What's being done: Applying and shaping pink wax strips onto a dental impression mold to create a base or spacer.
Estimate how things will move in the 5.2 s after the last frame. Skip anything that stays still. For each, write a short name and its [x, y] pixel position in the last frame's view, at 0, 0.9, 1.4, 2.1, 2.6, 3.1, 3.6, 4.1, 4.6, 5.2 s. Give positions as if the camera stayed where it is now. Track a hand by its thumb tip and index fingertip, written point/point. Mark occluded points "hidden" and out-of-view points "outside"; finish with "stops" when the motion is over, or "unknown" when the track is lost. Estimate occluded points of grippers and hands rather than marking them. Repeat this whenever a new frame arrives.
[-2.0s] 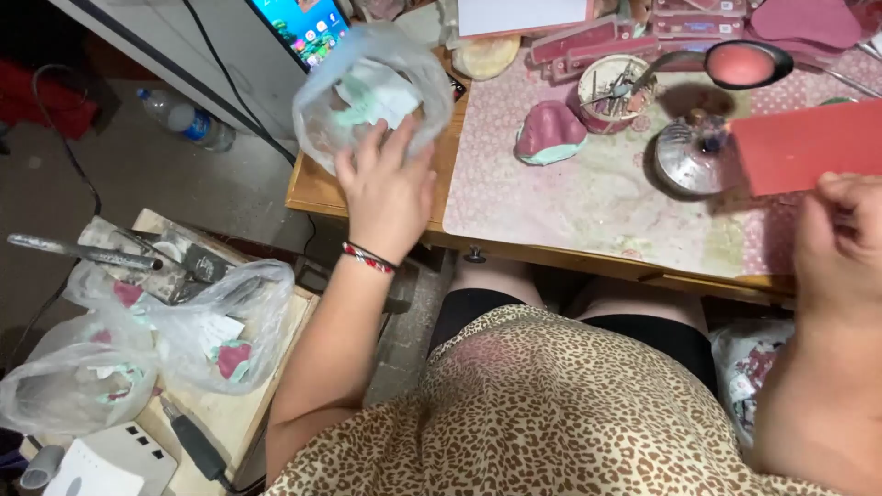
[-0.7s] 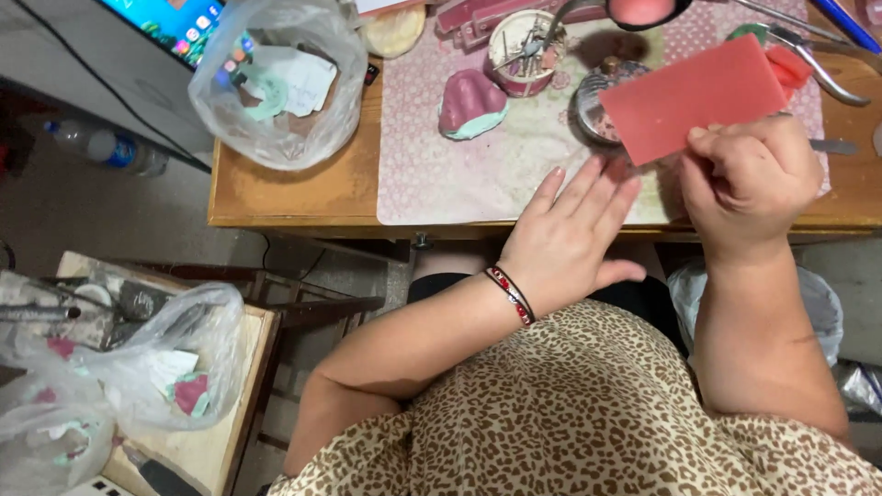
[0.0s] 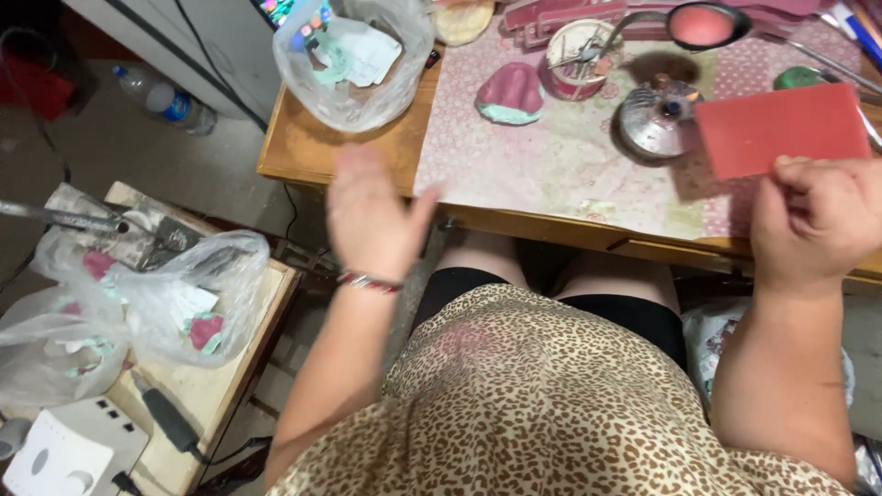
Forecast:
pink wax sheet: [783, 130] [686, 131] [745, 114] [741, 107] [760, 105] [707, 122] [696, 123] [736, 113] [771, 103] [726, 115]
left hand: [444, 186]/[371, 147] [453, 251]/[432, 253] [650, 257]/[650, 155] [592, 192]/[576, 149] [540, 132]/[518, 44] [521, 119]/[491, 54] [510, 166]/[490, 108] [494, 178]/[476, 127] [474, 178]/[452, 141] [469, 183]/[450, 144]
right hand: [785, 162]/[783, 172] [676, 169]/[681, 178] [724, 152]/[728, 154] [727, 138]/[725, 150] [750, 142]/[748, 144] [697, 152]/[698, 168] [691, 154]/[687, 174] [709, 147]/[715, 154] [757, 138]/[765, 142] [709, 147]/[711, 157]

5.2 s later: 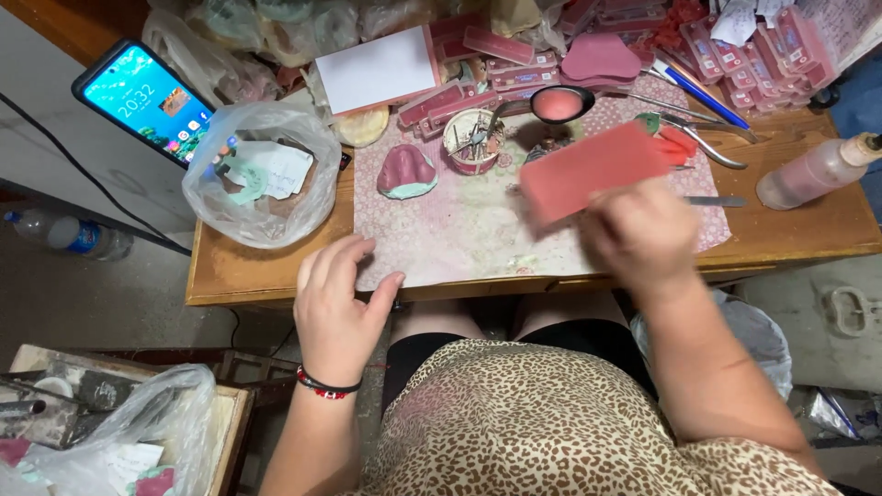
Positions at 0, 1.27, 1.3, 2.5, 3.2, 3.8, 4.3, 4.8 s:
pink wax sheet: [595, 171] [427, 258] [425, 259] [428, 270] [481, 258] [604, 244] [595, 165] [609, 155]
left hand: [399, 274]/[373, 244] [404, 249]/[409, 231] [406, 251]/[409, 231] [409, 265]/[403, 259] [433, 261]/[425, 261] [510, 285]/[479, 212] [452, 267]/[447, 243] [454, 270]/[447, 248]
right hand: [591, 198]/[596, 206] [448, 240]/[447, 199] [444, 239]/[431, 214] [443, 253]/[440, 243] [533, 232]/[529, 218] [607, 274]/[616, 231] [596, 174]/[608, 198] [611, 169]/[621, 190]

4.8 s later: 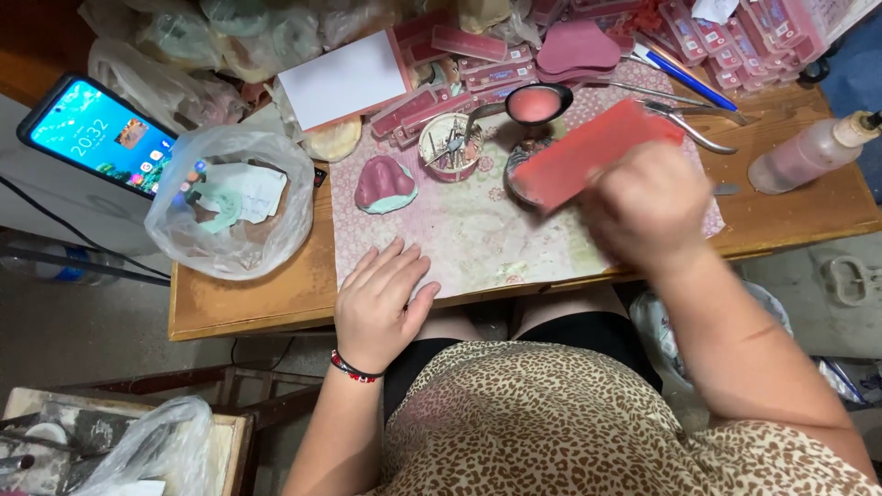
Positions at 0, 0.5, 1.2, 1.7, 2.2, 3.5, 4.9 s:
pink wax sheet: [590, 154] [621, 132] [535, 197] [510, 240] [405, 274] [430, 275] [573, 148]
left hand: [439, 284]/[429, 263] [442, 286]/[427, 267] [457, 291]/[431, 247] [424, 299]/[413, 272] [388, 278]/[392, 247] [395, 279]/[391, 278] [435, 271]/[427, 250]
right hand: [592, 169]/[605, 190] [631, 132]/[641, 171] [540, 211]/[553, 231] [515, 247]/[530, 244] [412, 248]/[402, 237] [464, 261]/[466, 240] [586, 150]/[590, 168]

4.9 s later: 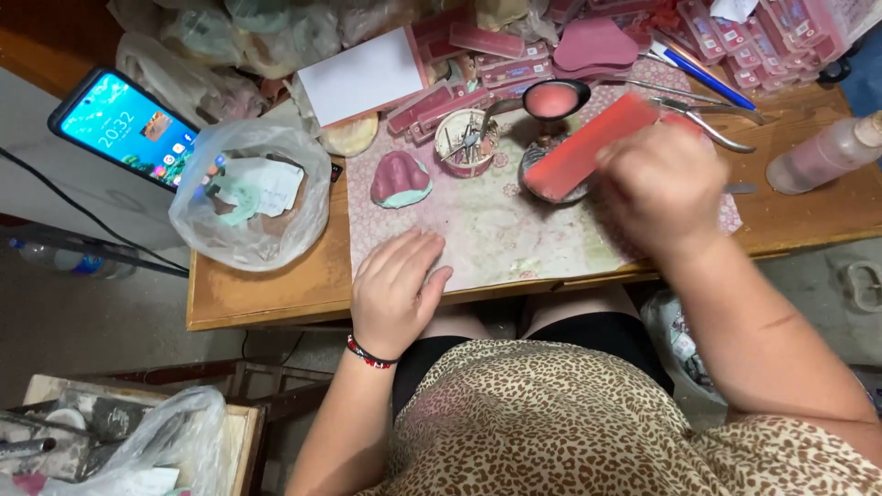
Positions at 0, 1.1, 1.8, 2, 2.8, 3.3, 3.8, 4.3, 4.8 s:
pink wax sheet: [590, 146] [638, 119] [622, 129] [539, 189] [425, 261] [426, 269] [422, 266] [454, 268] [478, 276]
left hand: [449, 266]/[442, 245] [447, 266]/[439, 251] [445, 266]/[438, 253] [442, 267]/[433, 251] [415, 256]/[414, 244] [409, 266]/[404, 268] [404, 274]/[401, 255] [416, 289]/[412, 269] [431, 301]/[429, 272]
right hand: [602, 148]/[606, 166] [649, 116]/[656, 144] [637, 122]/[644, 160] [545, 203]/[567, 213] [433, 249]/[430, 239] [434, 254]/[446, 260] [449, 261]/[443, 248] [498, 264]/[485, 238] [540, 259]/[529, 243]

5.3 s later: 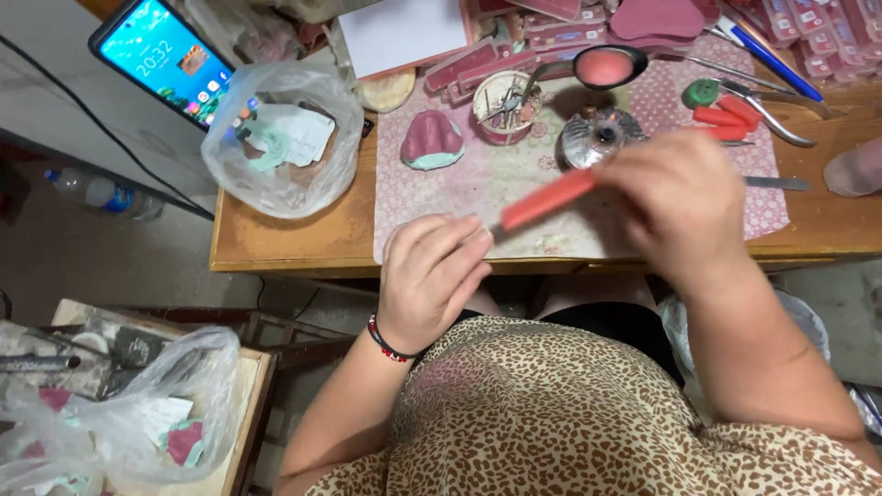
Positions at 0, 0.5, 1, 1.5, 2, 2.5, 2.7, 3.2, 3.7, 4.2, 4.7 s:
pink wax sheet: [568, 189] [642, 115] [679, 101] [589, 144] [573, 156] [683, 97] [576, 152] [689, 99] [463, 216] [432, 220] [439, 220]
left hand: [489, 260]/[485, 237] [487, 260]/[483, 250] [482, 258]/[479, 249] [479, 255]/[476, 247] [480, 260]/[482, 248] [481, 258]/[477, 248] [480, 259]/[477, 250] [482, 263]/[478, 254] [343, 297]/[354, 269] [416, 226]/[416, 219] [416, 227]/[410, 234]
right hand: [572, 183]/[596, 175] [682, 106]/[678, 107] [717, 100]/[723, 97] [616, 132]/[621, 128] [597, 154]/[603, 150] [719, 90]/[725, 95] [600, 143]/[612, 143] [721, 90]/[734, 112] [501, 208]/[484, 200] [451, 215]/[450, 207] [472, 204]/[459, 204]

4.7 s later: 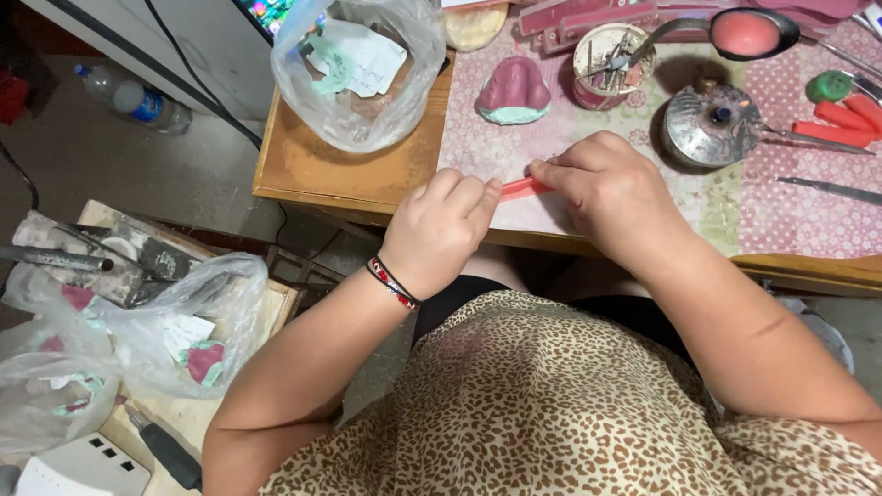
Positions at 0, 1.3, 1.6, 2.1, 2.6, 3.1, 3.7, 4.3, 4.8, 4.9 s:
pink wax sheet: [518, 189] [540, 191] [546, 188] [549, 191] [558, 189] [562, 180] [563, 178] [555, 192] stops
left hand: [494, 192]/[486, 198] [527, 198]/[521, 175] [544, 202]/[538, 163] [545, 204]/[539, 166] [548, 214]/[540, 168] [524, 203]/[523, 171] [502, 197]/[505, 174] [548, 203]/[543, 188] [541, 201]/[540, 175] [538, 200]/[537, 175]
right hand: [556, 177]/[540, 174] [555, 208]/[550, 168] [556, 195]/[550, 176] [569, 191]/[560, 182] [583, 190]/[581, 179] [593, 184]/[595, 164] [597, 181]/[601, 161] [565, 196]/[565, 174] [584, 197]/[596, 189] [586, 196]/[598, 186]

